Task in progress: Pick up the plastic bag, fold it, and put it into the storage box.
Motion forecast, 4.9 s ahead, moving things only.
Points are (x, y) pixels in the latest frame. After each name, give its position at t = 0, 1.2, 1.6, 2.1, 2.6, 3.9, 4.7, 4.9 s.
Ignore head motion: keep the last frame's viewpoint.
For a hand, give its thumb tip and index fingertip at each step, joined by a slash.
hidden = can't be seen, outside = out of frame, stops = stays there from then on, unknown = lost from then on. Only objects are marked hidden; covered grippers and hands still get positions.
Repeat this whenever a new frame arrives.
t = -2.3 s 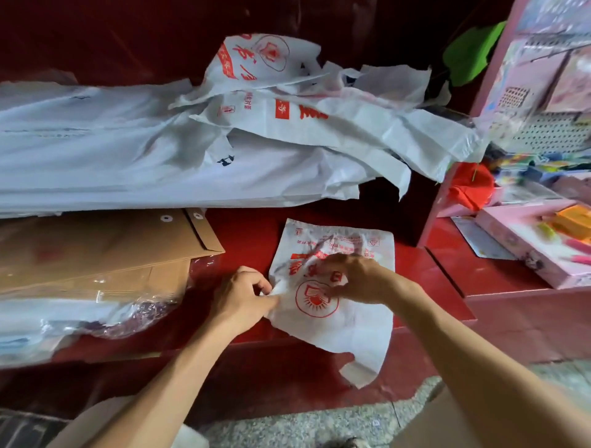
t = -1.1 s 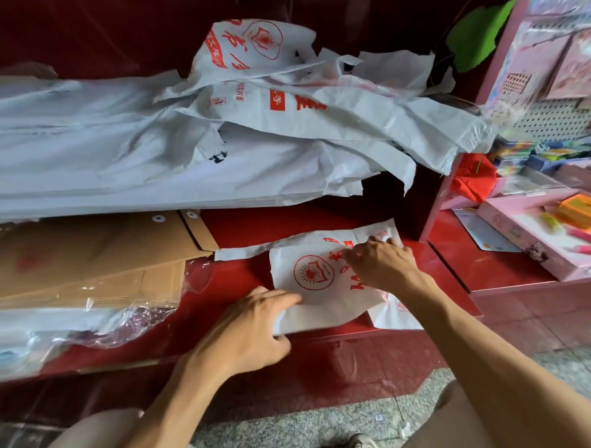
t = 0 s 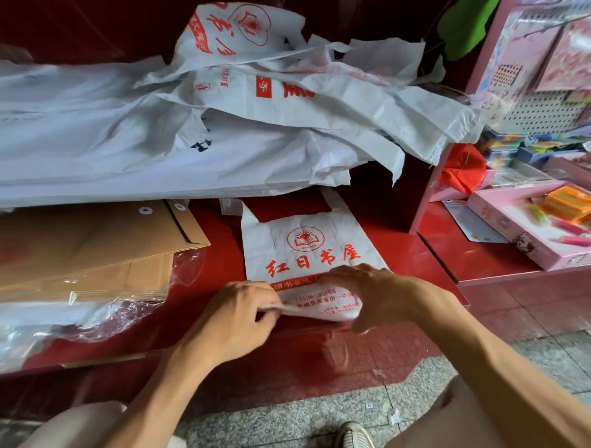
white plastic bag with red print: (309, 263) (305, 257) (293, 286) (295, 270) (294, 282) (285, 310) (282, 276) (278, 278)
left hand: (278, 302)/(284, 305) (299, 313)/(285, 259) (255, 328)/(264, 289) (229, 290)/(237, 292) (268, 327)/(256, 262) (254, 334)/(257, 324) (270, 308)/(272, 290) (267, 355)/(268, 311)
right hand: (355, 329)/(319, 277) (300, 300)/(304, 258) (350, 311)/(331, 292) (353, 279)/(354, 254) (340, 303)/(339, 247) (343, 311)/(325, 297) (276, 360)/(270, 301) (290, 326)/(284, 306)

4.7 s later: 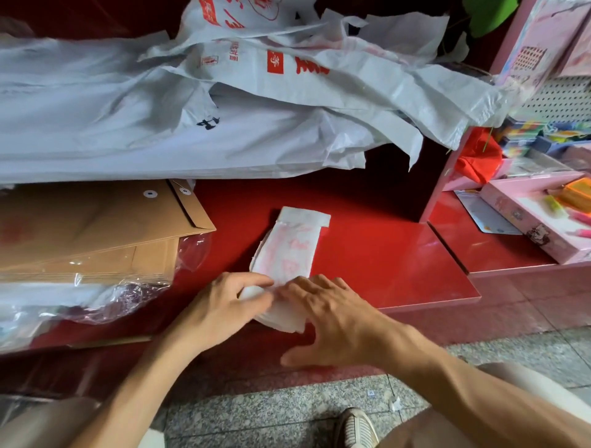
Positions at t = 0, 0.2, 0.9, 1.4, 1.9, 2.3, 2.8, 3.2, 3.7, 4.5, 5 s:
white plastic bag with red print: (289, 263) (285, 266) (279, 263) (275, 275) (285, 282) (256, 281) outside outside outside hidden hidden
left hand: (277, 295)/(279, 277) (273, 342)/(274, 298) (278, 313)/(274, 270) (267, 292)/(256, 254) (270, 287)/(267, 261) (244, 279)/(234, 269) outside outside outside (87, 328)/(81, 278) (192, 151)/(169, 120)
right hand: (282, 347)/(276, 288) (296, 313)/(290, 294) (298, 313)/(293, 269) (302, 287)/(299, 252) (300, 273)/(302, 260) (256, 271)/(275, 270) outside outside outside (189, 140)/(203, 116) (327, 85)/(322, 95)

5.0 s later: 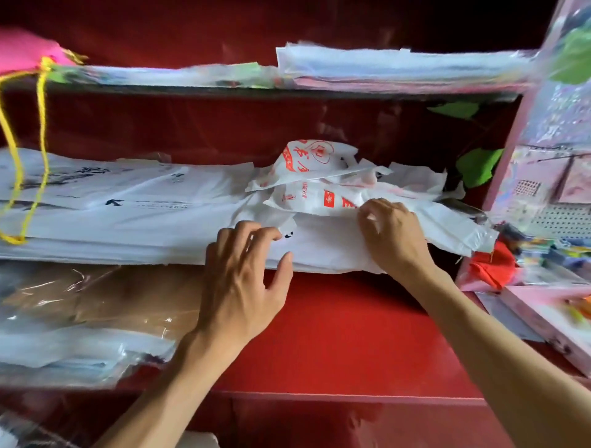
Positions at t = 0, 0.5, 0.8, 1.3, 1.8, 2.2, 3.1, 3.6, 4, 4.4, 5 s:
white plastic bag with red print: (314, 160) (314, 160) (314, 160) (314, 160) (314, 160) (314, 160) (370, 283) (397, 317) (397, 383) (373, 365) (359, 367)
crumpled white plastic bag with red print: (342, 199) (358, 197) (355, 190) (360, 205) (397, 249) (375, 350) (266, 287) (284, 287) (281, 294) (268, 289) (255, 291)
left hand: (286, 256)/(273, 236) (309, 210)/(302, 165) (299, 198)/(304, 180) (330, 228)/(305, 230) (386, 309)/(368, 206) (338, 342)/(341, 346) (265, 307)/(259, 294) (285, 292)/(278, 265) (293, 308)/(279, 277) (280, 298)/(268, 273) (298, 316)/(292, 302)
right hand: (365, 216)/(361, 220) (395, 209)/(411, 173) (387, 203)/(390, 186) (362, 242)/(374, 215) (400, 281)/(400, 271) (394, 366)/(382, 346) (416, 367)/(436, 367) (385, 349)/(376, 327) (372, 350)/(381, 346) (350, 362)/(332, 344) (349, 382)/(339, 350)

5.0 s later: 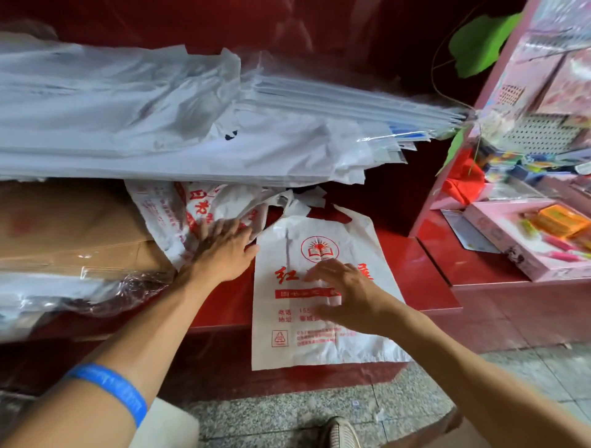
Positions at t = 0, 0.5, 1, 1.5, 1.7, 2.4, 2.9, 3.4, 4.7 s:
white plastic bag with red print: (323, 291) (347, 303) (343, 285) (347, 292) (347, 293) (350, 285) (353, 269) (356, 276) (360, 277)
left hand: (257, 244)/(250, 229) (312, 274)/(309, 234) (311, 294)/(309, 244) (312, 308)/(319, 258) (310, 311)/(318, 259) (317, 275)/(308, 240) (329, 339)/(347, 277) (302, 282)/(298, 279) (310, 294)/(317, 278)
right hand: (312, 307)/(302, 276) (351, 268)/(355, 242) (342, 242)/(356, 226) (369, 237)/(380, 222) (361, 238)/(364, 230) (356, 252)/(358, 248) (377, 353)/(357, 279) (412, 281)/(435, 297) (415, 284)/(417, 291)

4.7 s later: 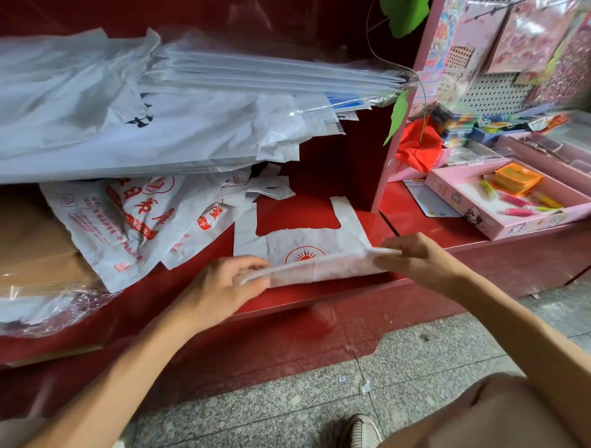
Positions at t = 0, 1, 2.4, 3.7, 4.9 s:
white plastic bag with red print: (309, 259) (308, 275) (297, 249) stops
left hand: (267, 282)/(273, 265) (273, 311)/(281, 252) (242, 257)/(249, 254) (289, 297)/(280, 272) (298, 294)/(289, 259)
right hand: (375, 258)/(377, 265) (361, 291)/(341, 253) (345, 276)/(336, 232) (327, 248)/(322, 228) (307, 293)/(302, 259)

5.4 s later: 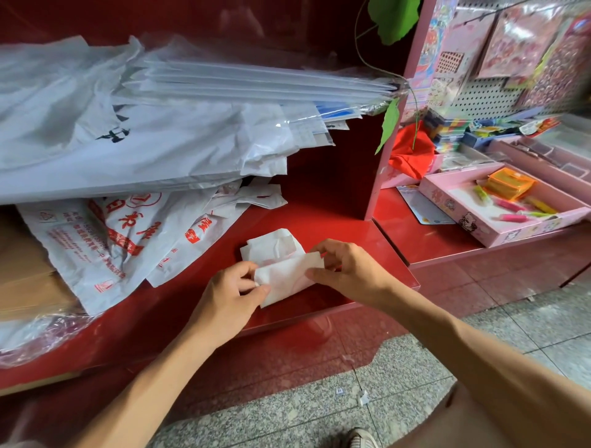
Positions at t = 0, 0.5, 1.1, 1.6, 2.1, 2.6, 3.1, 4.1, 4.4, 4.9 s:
white plastic bag with red print: (284, 270) (284, 270) (286, 280) (284, 279) (199, 266) hidden hidden hidden hidden hidden
left hand: (268, 284)/(264, 278) (292, 287)/(289, 251) (298, 328)/(292, 265) (275, 283)/(260, 262) (186, 278)/(182, 261) outside outside outside (41, 371)/(50, 324) (141, 272)/(144, 277)
right hand: (309, 272)/(308, 262) (290, 285)/(289, 257) (301, 321)/(290, 262) (302, 276)/(312, 264) (230, 268)/(229, 255) outside unknown

